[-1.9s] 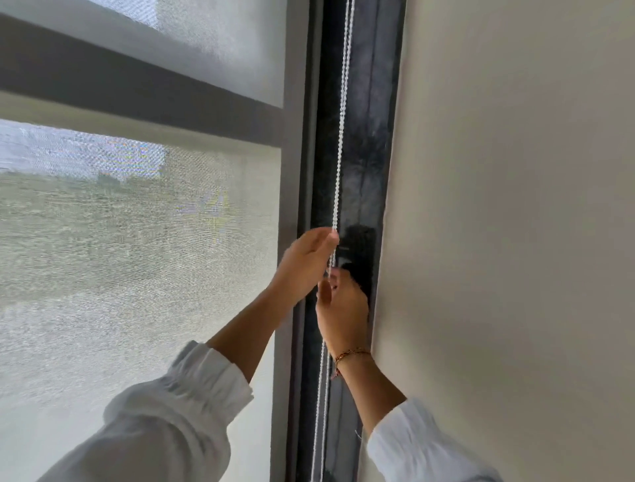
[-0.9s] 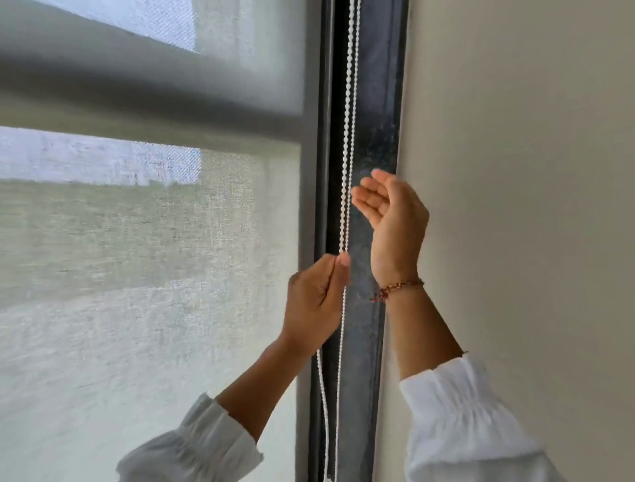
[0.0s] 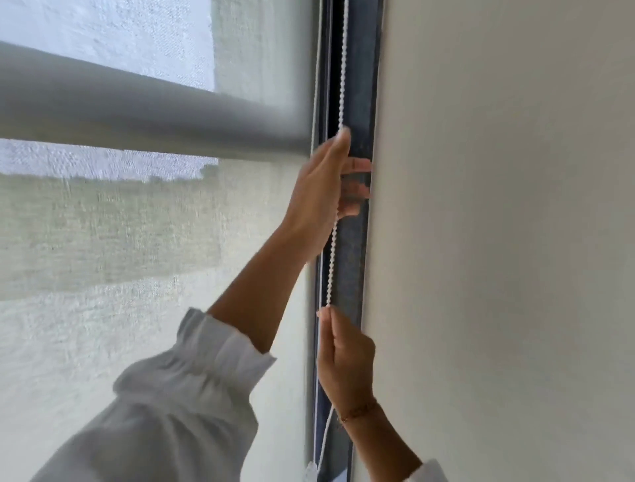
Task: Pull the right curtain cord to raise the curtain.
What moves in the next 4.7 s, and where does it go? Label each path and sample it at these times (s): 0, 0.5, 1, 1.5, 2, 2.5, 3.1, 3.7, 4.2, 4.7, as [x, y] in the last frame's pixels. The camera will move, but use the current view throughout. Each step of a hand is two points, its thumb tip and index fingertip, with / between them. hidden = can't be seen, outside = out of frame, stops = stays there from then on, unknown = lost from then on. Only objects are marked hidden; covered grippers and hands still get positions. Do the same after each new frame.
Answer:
white beaded cord loop: [333, 244] [442, 244] [460, 257] [478, 210] [471, 210] [461, 237] [476, 204] [497, 184] [429, 224] [457, 205]
grey fabric roller blind: [159, 224] [205, 260] [208, 262] [223, 190] [246, 194] [211, 197] [221, 160] [228, 133] [167, 100] [210, 80]
left hand: [348, 136]/[365, 145] [418, 202]/[442, 248] [416, 302]/[440, 332] [468, 41]/[479, 63] [454, 125]/[459, 176] [420, 329]/[414, 361] [458, 52]/[475, 82] [454, 199]/[460, 245] [409, 231]/[429, 266] [468, 51]/[486, 99]
right hand: [327, 309]/[314, 319] [460, 175]/[431, 166] [492, 81]/[451, 90] [435, 285]/[400, 282] [493, 152]/[450, 149] [459, 99]/[428, 97] [438, 263]/[394, 257] [469, 83]/[444, 85] [461, 95]/[426, 100] [428, 220]/[398, 226]

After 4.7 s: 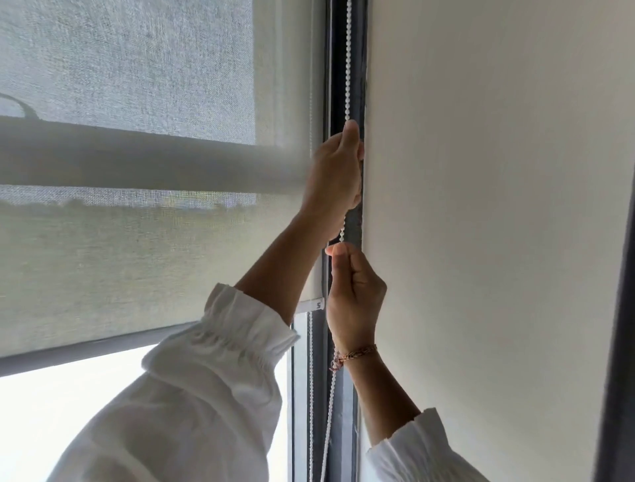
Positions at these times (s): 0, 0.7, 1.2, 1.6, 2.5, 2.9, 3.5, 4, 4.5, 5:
white beaded cord loop: [342, 237] [344, 255] [346, 219] [344, 235] [331, 240] [343, 236] [351, 235] [351, 229] [354, 257] [276, 359]
grey fabric roller blind: [164, 167] [157, 154] [153, 131] [155, 110] [128, 80] [130, 76] [130, 70] [137, 74] [152, 102] [152, 102]
left hand: [354, 125]/[363, 159] [349, 283]/[349, 317] [319, 154]/[343, 155] [340, 142]/[360, 169] [327, 276]/[339, 303] [335, 268]/[352, 299] [337, 273]/[351, 303] [337, 273]/[349, 302] [334, 281]/[338, 268] outside
right hand: [339, 247]/[323, 251] [347, 134]/[330, 132] [361, 183]/[343, 183] [347, 249]/[328, 256] [344, 128]/[324, 128] [358, 121]/[338, 125] [366, 128]/[349, 130] [366, 131]/[347, 132] [346, 202]/[353, 192] [42, 306]/[72, 293]

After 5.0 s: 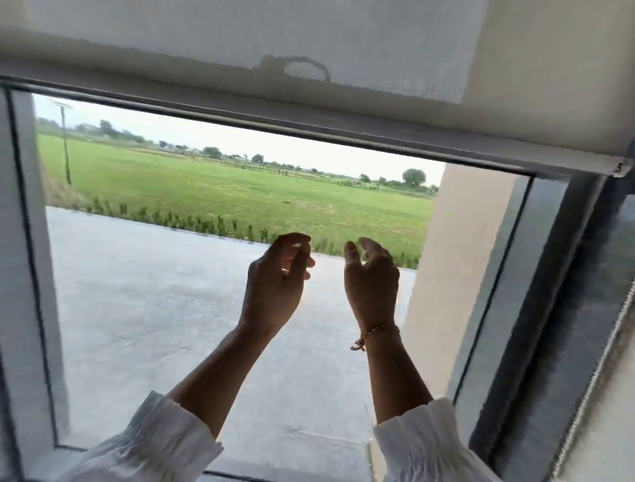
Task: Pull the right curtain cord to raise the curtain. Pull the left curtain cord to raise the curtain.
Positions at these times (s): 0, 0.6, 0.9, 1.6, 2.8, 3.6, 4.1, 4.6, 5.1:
left hand: [304, 246]/[311, 238] outside outside outside outside outside outside outside outside
right hand: [350, 243]/[361, 238] outside outside outside outside outside outside outside outside

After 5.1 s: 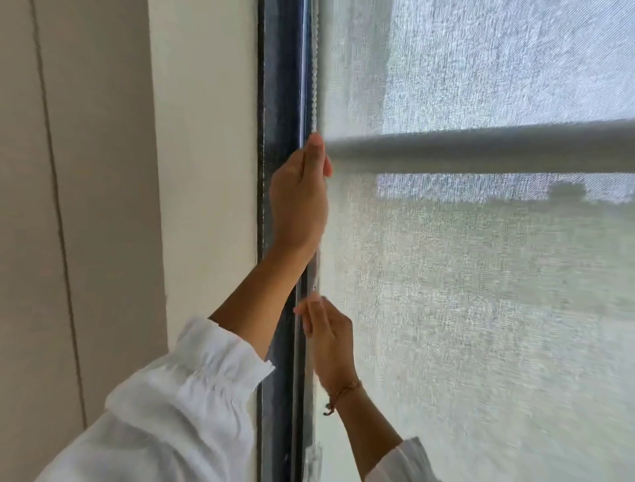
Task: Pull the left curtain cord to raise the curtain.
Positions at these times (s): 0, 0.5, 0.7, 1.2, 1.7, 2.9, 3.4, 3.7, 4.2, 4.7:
white beaded cord loop: [315, 244] [362, 287] [386, 282] [385, 250] [362, 276] [358, 291] [364, 275] [372, 296] [356, 258] [360, 269]
grey fabric roller blind: [476, 238] [512, 255] [528, 252] [555, 233] [557, 240] [539, 249] [526, 245] [526, 244] [528, 226] [523, 216]
left hand: [313, 133]/[327, 175] [361, 254]/[382, 316] [379, 296]/[398, 376] outside [359, 48]/[412, 114] [356, 21]/[409, 73] [357, 235]/[384, 293] [362, 319]/[402, 399] [283, 88]/[342, 99] [344, 108]/[378, 176]
right hand: [317, 288]/[295, 313] [384, 122]/[356, 132] [402, 79]/[374, 83] [389, 281]/[344, 271] [444, 164]/[408, 157] [356, 369]/[321, 353] [455, 120]/[433, 114] [373, 106]/[335, 90] [359, 271]/[328, 262] [383, 262]/[328, 280]

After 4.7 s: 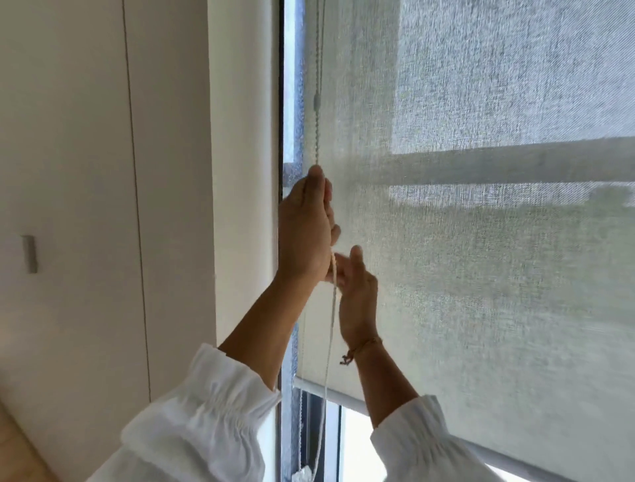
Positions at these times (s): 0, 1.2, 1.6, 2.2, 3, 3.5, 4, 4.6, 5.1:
white beaded cord loop: [327, 244] [320, 249] [330, 233] [339, 254] [314, 236] [292, 220] [286, 207] [292, 189] [293, 185]
grey fabric roller blind: [471, 219] [464, 179] [460, 176] [458, 168] [454, 137] [411, 121] [400, 114] [408, 106] [405, 104]
left hand: [318, 167]/[330, 199] [322, 166]/[342, 182] [329, 208]/[342, 229] [305, 246]/[333, 250] [306, 150]/[320, 178] [291, 245]/[300, 266] [246, 170]/[271, 173] [296, 112]/[302, 108] [300, 140]/[305, 138]
right hand: [350, 245]/[319, 256] [318, 307]/[305, 316] [362, 218]/[339, 216] [343, 179]/[328, 177] [335, 250]/[311, 256] [302, 140]/[289, 149] [293, 148]/[281, 146] [293, 171]/[285, 168] [293, 193]/[285, 190]

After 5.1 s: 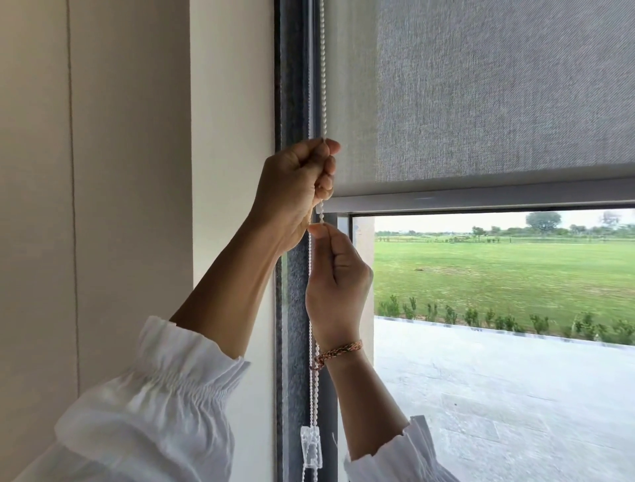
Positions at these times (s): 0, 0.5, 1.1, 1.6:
white beaded cord loop: [320, 219] [314, 231] [305, 232] [315, 257]
grey fabric roller blind: [481, 104] [478, 100] [470, 91] [484, 103]
left hand: [328, 155]/[342, 150] [320, 171]/[335, 170] [311, 178]/[325, 176] [321, 205]/[311, 190]
right hand: [323, 230]/[308, 227] [318, 250]/[301, 243] [305, 249]/[293, 244] [320, 241]/[313, 268]

